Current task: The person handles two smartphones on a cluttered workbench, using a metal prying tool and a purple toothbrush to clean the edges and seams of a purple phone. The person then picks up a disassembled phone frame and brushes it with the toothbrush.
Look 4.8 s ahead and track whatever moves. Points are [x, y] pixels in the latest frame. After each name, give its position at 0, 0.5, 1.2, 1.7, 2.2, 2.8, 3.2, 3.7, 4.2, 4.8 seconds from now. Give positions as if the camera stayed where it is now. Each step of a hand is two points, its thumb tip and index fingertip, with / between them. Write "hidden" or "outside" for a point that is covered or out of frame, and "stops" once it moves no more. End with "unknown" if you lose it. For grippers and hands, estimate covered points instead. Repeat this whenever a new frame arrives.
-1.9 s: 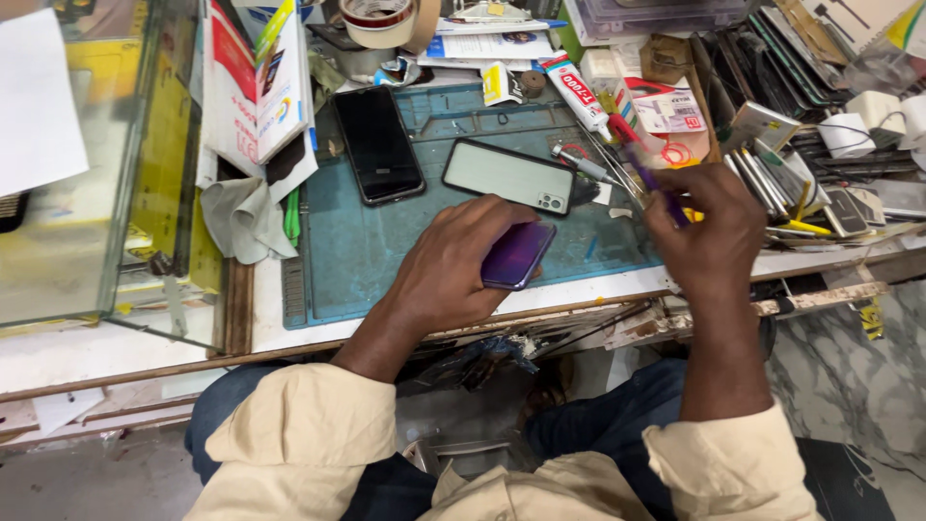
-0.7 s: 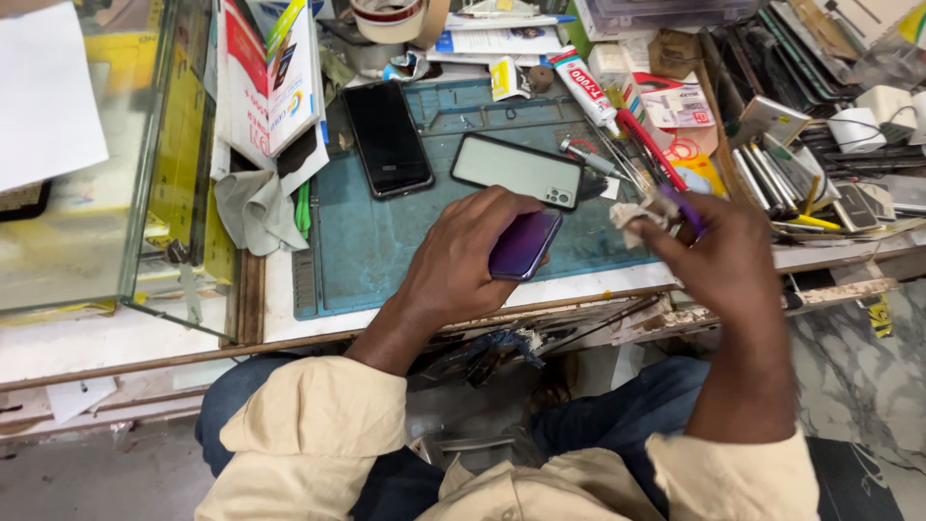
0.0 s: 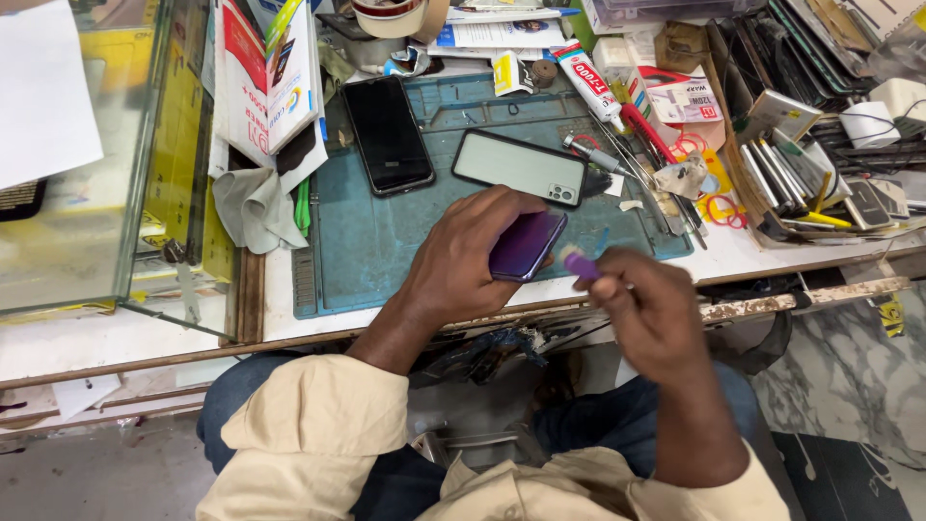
purple toothbrush: [593, 274] [604, 241] [571, 273] [570, 273] [570, 284] [611, 248] [571, 265] [555, 292] [581, 280] [582, 256]
left hand: [528, 267]/[540, 211] [537, 268]/[540, 215] [537, 277]/[546, 220] [539, 278]/[551, 220] [543, 278]/[553, 222] [555, 273]/[552, 220] [554, 271]/[552, 216] [563, 281]/[550, 206] [547, 258]/[551, 206] [544, 270]/[555, 211]
right hand: [598, 280]/[590, 289] [593, 247]/[590, 251] [586, 281]/[584, 281] [594, 276]/[590, 281] [586, 283]/[587, 287] [605, 256]/[600, 262] [590, 272]/[588, 273] [565, 297]/[569, 294] [582, 274]/[589, 281] [578, 260]/[587, 278]

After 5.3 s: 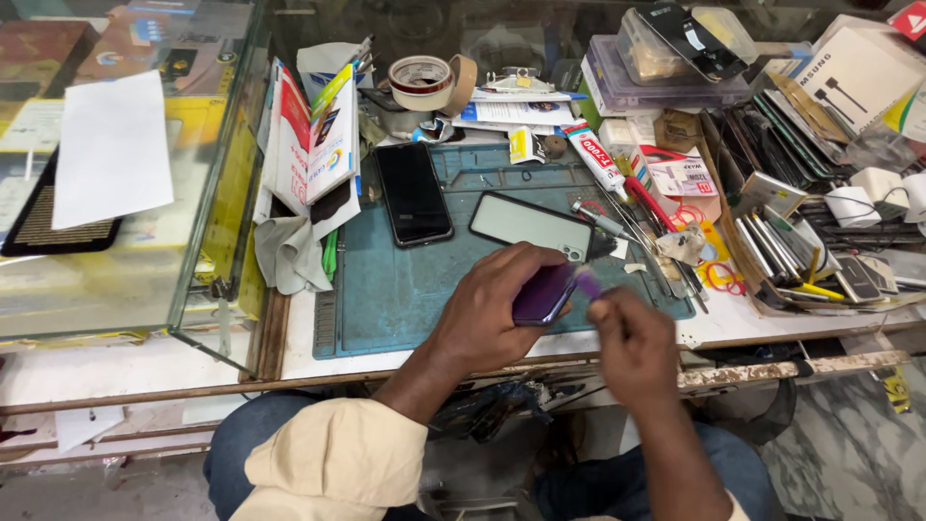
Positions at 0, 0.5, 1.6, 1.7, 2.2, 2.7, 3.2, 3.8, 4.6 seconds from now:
purple toothbrush: [598, 297] [595, 298] [599, 300] [584, 330] [582, 357] [597, 288] [572, 312] [598, 291] [592, 287]
left hand: [555, 315]/[562, 266] [554, 318]/[562, 267] [559, 317]/[563, 268] [562, 317]/[566, 270] [560, 306]/[556, 256] [562, 308]/[561, 259] [553, 309]/[561, 258] [563, 306]/[560, 260] [565, 298]/[558, 255]
right hand: [600, 307]/[601, 325] [607, 312]/[610, 326] [598, 315]/[599, 334] [587, 331]/[584, 339] [575, 347]/[574, 359] [606, 313]/[613, 333] [578, 315]/[600, 337] [594, 303]/[607, 333] [589, 303]/[603, 335]

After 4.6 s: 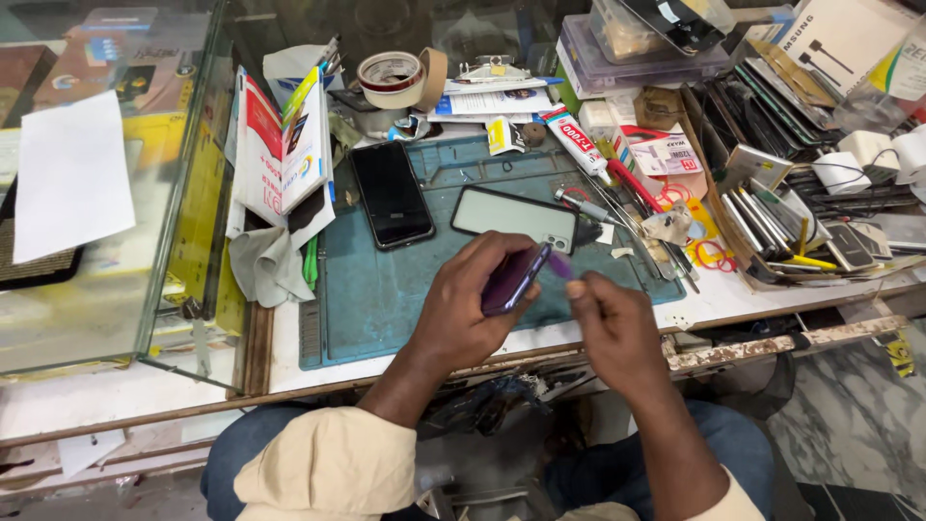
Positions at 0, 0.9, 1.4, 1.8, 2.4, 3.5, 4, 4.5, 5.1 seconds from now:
purple smartphone: [515, 279] [524, 294] [520, 291] [521, 294] [532, 306] [530, 300] [533, 306] [534, 307] [534, 313]
purple toothbrush: [572, 279] [553, 333] [559, 300] [573, 282] [580, 289] [558, 332] [638, 319] [627, 315] [623, 310]
left hand: [541, 294]/[531, 250] [532, 312]/[538, 256] [536, 305]/[530, 255] [541, 312]/[538, 262] [540, 315]/[542, 267] [534, 314]/[543, 262] [539, 322]/[543, 271] [538, 324]/[545, 274] [531, 333]/[546, 278]
right hand: [569, 296]/[586, 328] [548, 332]/[575, 341] [560, 308]/[585, 332] [573, 295]/[591, 320] [573, 293]/[595, 318] [570, 333]/[585, 336] [663, 282]/[621, 323] [634, 298]/[612, 298] [610, 319]/[597, 302]

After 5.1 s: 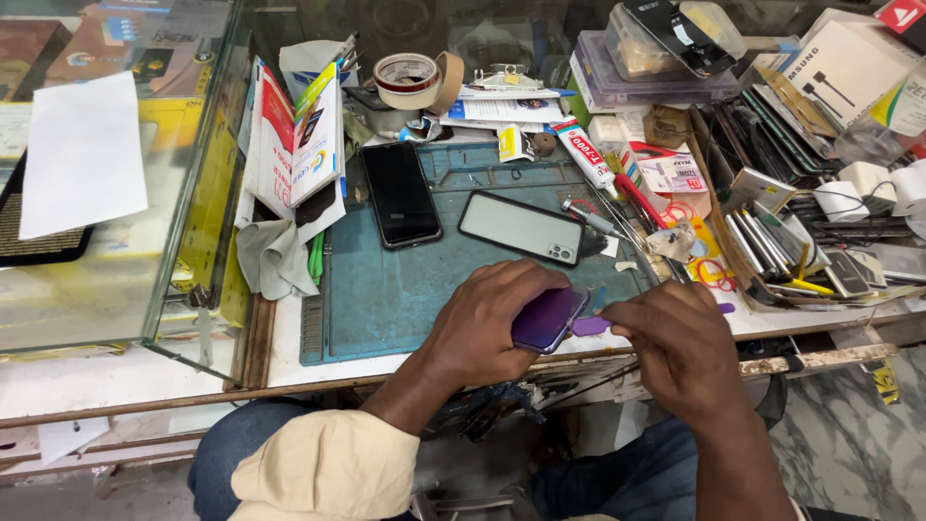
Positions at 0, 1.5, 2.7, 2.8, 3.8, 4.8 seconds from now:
purple smartphone: [548, 318] [546, 312] [587, 323] [593, 322] [573, 326] [573, 329]
purple toothbrush: [637, 320] [629, 284] [588, 263] [597, 265] [651, 338] [619, 336]
left hand: [544, 338]/[563, 284] [553, 330]/[561, 281] [569, 346]/[594, 297] [572, 342]/[596, 293] [578, 351]/[592, 299] [561, 355]/[587, 305]
right hand: [622, 328]/[612, 311] [624, 283]/[621, 275] [599, 268]/[601, 258] [602, 271]/[603, 262] [628, 333]/[637, 325] [623, 331]/[632, 339]

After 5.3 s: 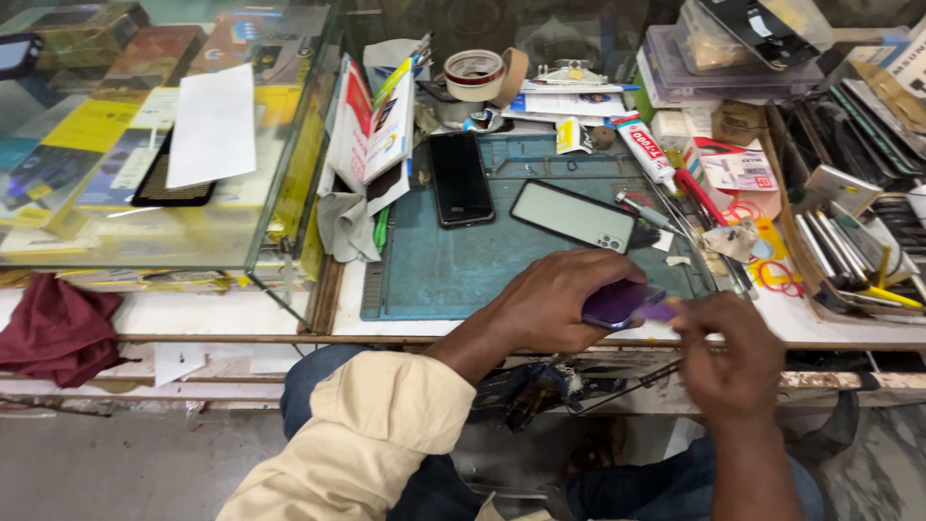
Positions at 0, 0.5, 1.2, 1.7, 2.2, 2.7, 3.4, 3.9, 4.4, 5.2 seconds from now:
purple toothbrush: [670, 314] [652, 318] [653, 333] [644, 332] [712, 319] [695, 317] [703, 330] [701, 325] stops
right hand: [683, 314]/[683, 317] [673, 318]/[673, 321] [660, 331]/[662, 318] [652, 329]/[656, 321] [704, 314]/[709, 310] [684, 312]/[690, 302] [696, 324]/[701, 312] [688, 318]/[694, 307] stops

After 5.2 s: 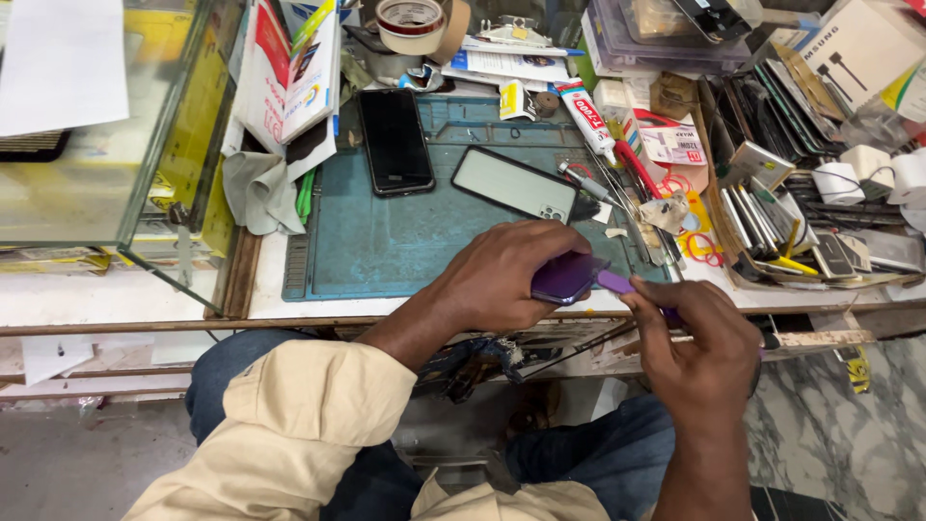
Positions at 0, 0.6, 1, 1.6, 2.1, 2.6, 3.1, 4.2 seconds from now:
purple smartphone: [567, 278] [565, 279] [560, 266] [520, 222] [528, 253] [547, 260] [594, 217] [597, 214]
purple toothbrush: [660, 304] [635, 320] [648, 294] [571, 239] [591, 247] stops
left hand: [566, 301]/[580, 253] [560, 298]/[578, 252] [569, 287]/[577, 242] [552, 247]/[532, 204] [534, 191]/[566, 198] [555, 211]/[541, 194] [467, 147]/[417, 104] [535, 207]/[545, 153]
right hand: [634, 297]/[642, 285] [618, 308]/[624, 299] [631, 286]/[640, 280] [551, 255]/[567, 215] [543, 278]/[537, 272] [519, 312]/[577, 251] [558, 257]/[621, 211] [557, 251]/[620, 210]

